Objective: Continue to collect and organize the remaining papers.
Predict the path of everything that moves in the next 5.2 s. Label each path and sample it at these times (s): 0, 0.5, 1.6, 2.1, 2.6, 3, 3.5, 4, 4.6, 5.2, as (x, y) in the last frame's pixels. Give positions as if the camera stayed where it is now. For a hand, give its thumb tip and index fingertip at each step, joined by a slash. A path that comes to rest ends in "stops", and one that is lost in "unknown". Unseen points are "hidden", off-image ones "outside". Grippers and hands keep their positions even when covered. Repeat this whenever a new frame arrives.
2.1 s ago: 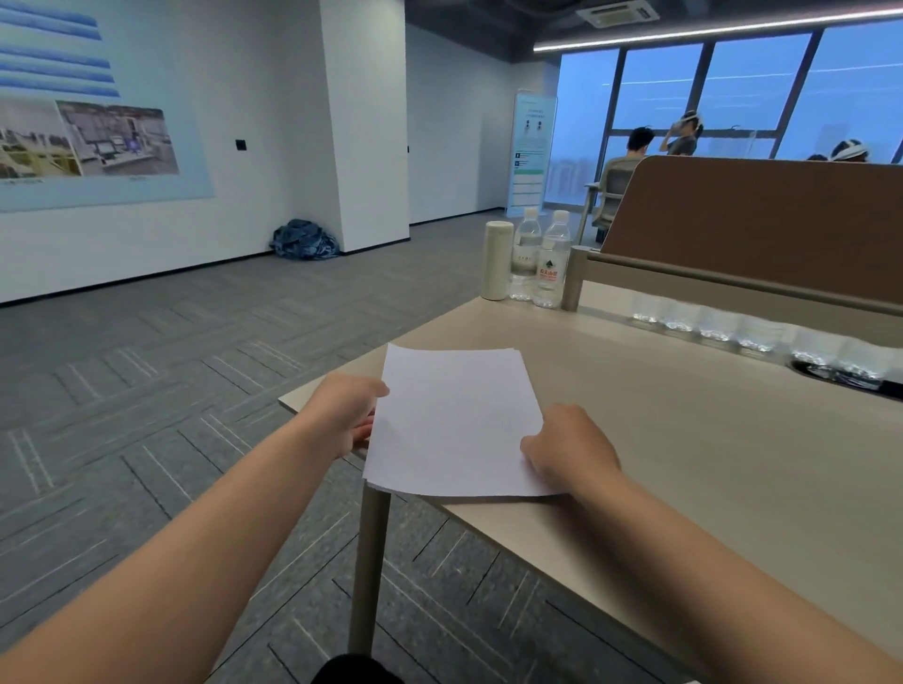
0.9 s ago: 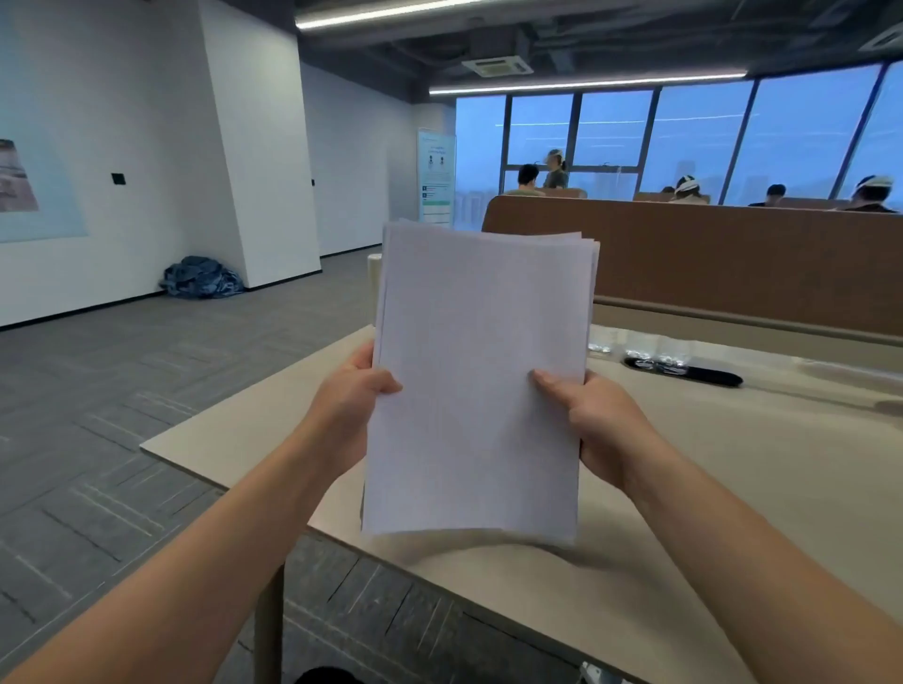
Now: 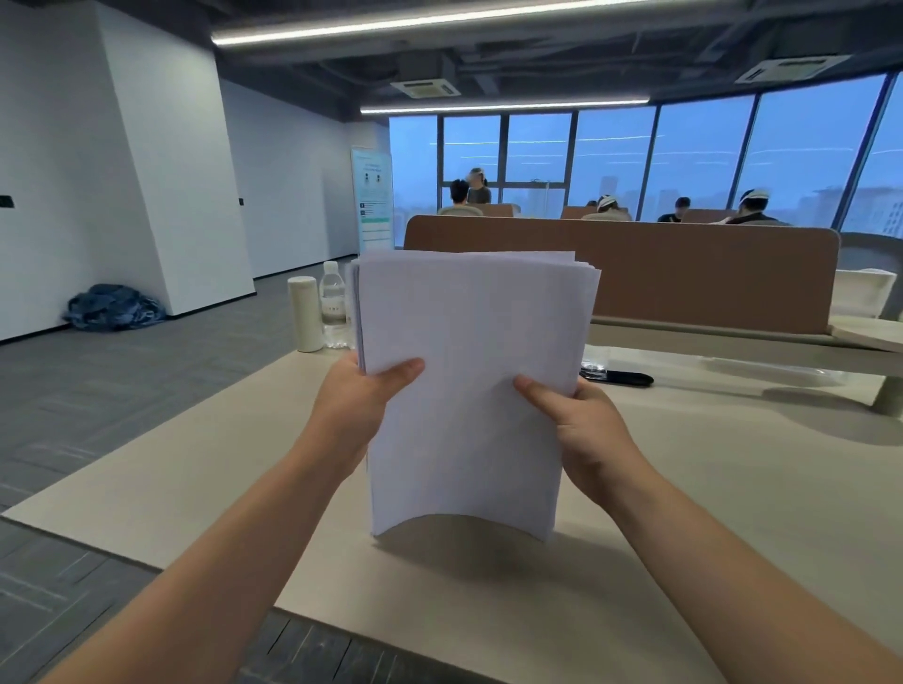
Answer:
stack of white paper: (470, 389) (468, 393) (467, 387) (475, 384) (476, 385) (480, 388) (482, 381) (491, 372) (493, 377) (488, 385)
left hand: (424, 365)/(416, 347) (400, 306)/(358, 229) (420, 353)/(421, 348) (424, 353)/(420, 340) (430, 365)/(430, 355) (445, 370)/(441, 362) (445, 375)/(442, 365) (451, 367)/(450, 363) (455, 381)/(452, 374) (450, 386)/(449, 378)
right hand: (518, 380)/(512, 376) (536, 303)/(587, 249) (516, 359)/(509, 360) (524, 367)/(517, 369) (521, 390)/(512, 385) (518, 392)/(514, 394) (519, 388)/(519, 393) (524, 387)/(527, 388) (529, 400)/(529, 396) (524, 400)/(530, 400)

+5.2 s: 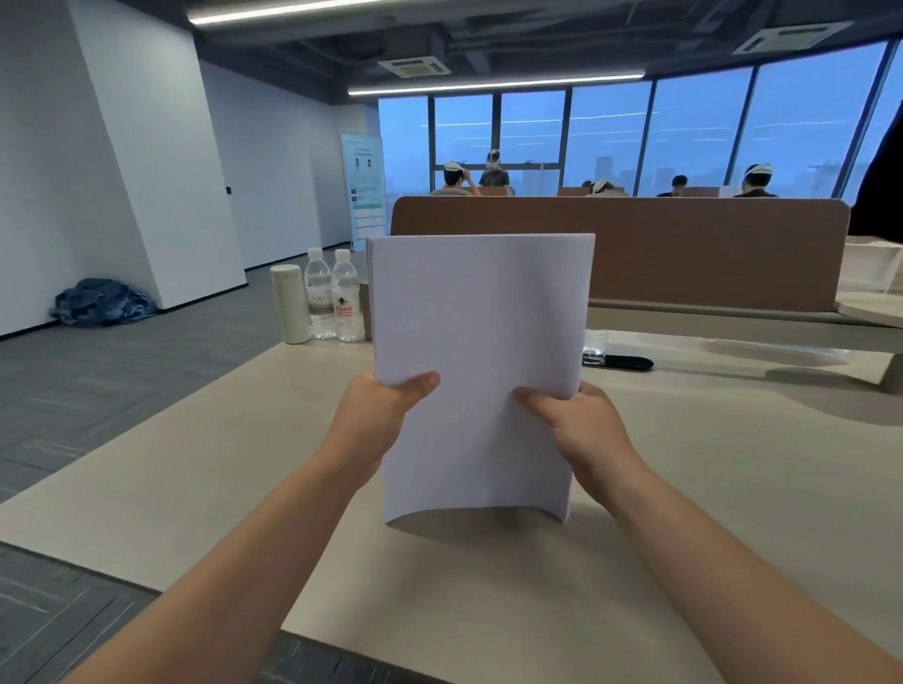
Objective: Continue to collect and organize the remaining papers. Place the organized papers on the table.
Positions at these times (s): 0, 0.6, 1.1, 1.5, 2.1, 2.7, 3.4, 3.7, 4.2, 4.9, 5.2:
stack of white paper: (478, 375) (515, 371) (582, 434) (598, 417) (575, 424) (561, 411) (563, 398) (563, 401) (561, 402) (558, 405) (560, 385)
left hand: (437, 377)/(437, 369) (486, 330)/(471, 341) (570, 380)/(540, 372) (484, 338)/(466, 347) (495, 398)/(493, 378) (465, 387)/(469, 374) (487, 388)/(480, 377) (481, 387)/(478, 378) (481, 394)/(479, 384) (482, 399)/(479, 390) (489, 350)/(490, 342)
right hand: (517, 390)/(524, 390) (643, 310)/(762, 252) (677, 377)/(670, 385) (699, 373)/(689, 389) (669, 392)/(662, 404) (646, 412)/(642, 411) (638, 411)/(641, 413) (636, 412)/(639, 414) (631, 418)/(634, 417) (626, 420)/(630, 420) (670, 395)/(711, 384)

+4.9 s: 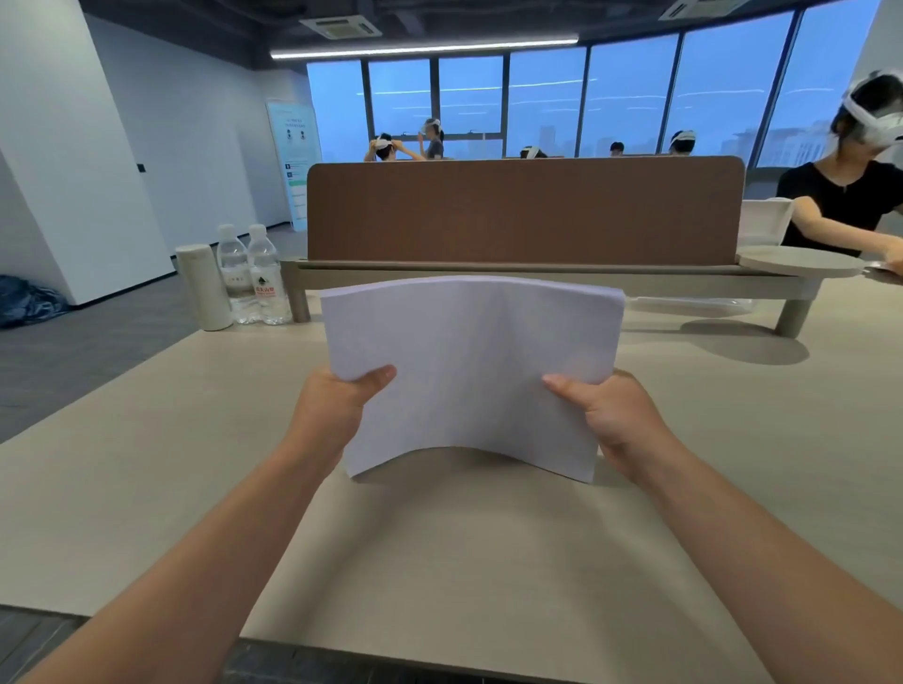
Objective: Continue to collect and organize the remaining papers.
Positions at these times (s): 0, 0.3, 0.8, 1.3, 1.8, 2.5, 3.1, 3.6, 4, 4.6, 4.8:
stack of white paper: (473, 369) (469, 348) (486, 346) (504, 336) (486, 332) (476, 345) (478, 334) (477, 334) (476, 344) (459, 334) (456, 381)
left hand: (395, 370)/(392, 361) (391, 317)/(391, 310) (420, 264)/(405, 268) (386, 270)/(377, 273) (422, 297)/(426, 291) (436, 331)/(423, 325) (431, 322)/(419, 316) (431, 324)/(418, 319) (432, 342)/(422, 329) (422, 292)/(419, 296) (438, 316)/(416, 322)
right hand: (537, 379)/(544, 378) (576, 350)/(616, 338) (512, 305)/(525, 315) (565, 298)/(563, 312) (541, 310)/(542, 328) (511, 352)/(518, 356) (516, 345)/(521, 348) (516, 346)/(525, 349) (512, 360)/(522, 361) (584, 270)/(701, 206) (548, 302)/(584, 235)

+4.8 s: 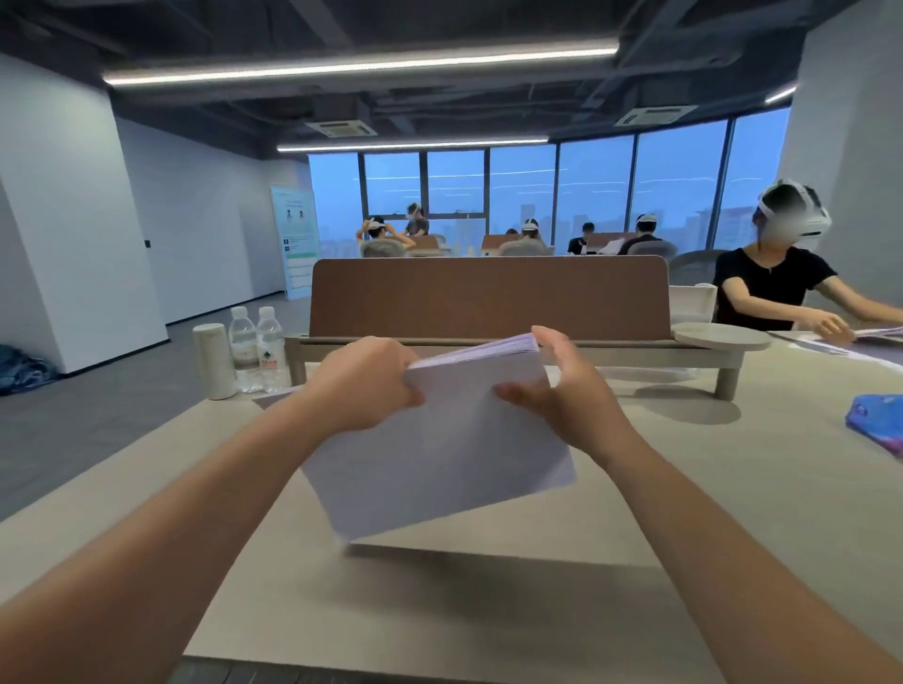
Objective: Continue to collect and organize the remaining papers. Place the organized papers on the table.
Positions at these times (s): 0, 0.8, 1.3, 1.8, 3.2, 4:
stack of white paper: (430, 440) (455, 433) (447, 430) (444, 433) (430, 396) (409, 380)
left hand: (418, 391)/(401, 396) (363, 391)/(357, 381) (373, 413)/(375, 404) (379, 427)/(376, 418) (357, 397)/(359, 382) (275, 402)/(299, 389)
right hand: (496, 381)/(523, 331) (525, 406)/(527, 415) (513, 410)/(516, 416) (504, 426)/(507, 421) (514, 396)/(542, 404) (450, 419)/(451, 401)

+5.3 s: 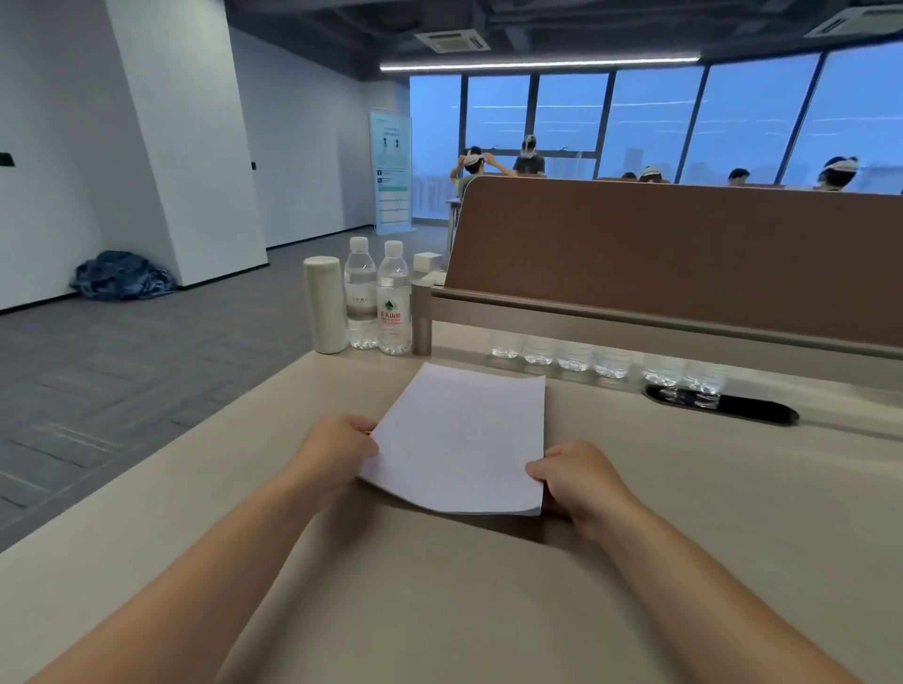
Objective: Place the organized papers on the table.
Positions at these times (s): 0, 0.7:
stack of white paper: (463, 437) (457, 415)
left hand: (368, 461)/(387, 453) (366, 439)/(394, 428)
right hand: (529, 482)/(528, 477) (526, 453)/(521, 452)

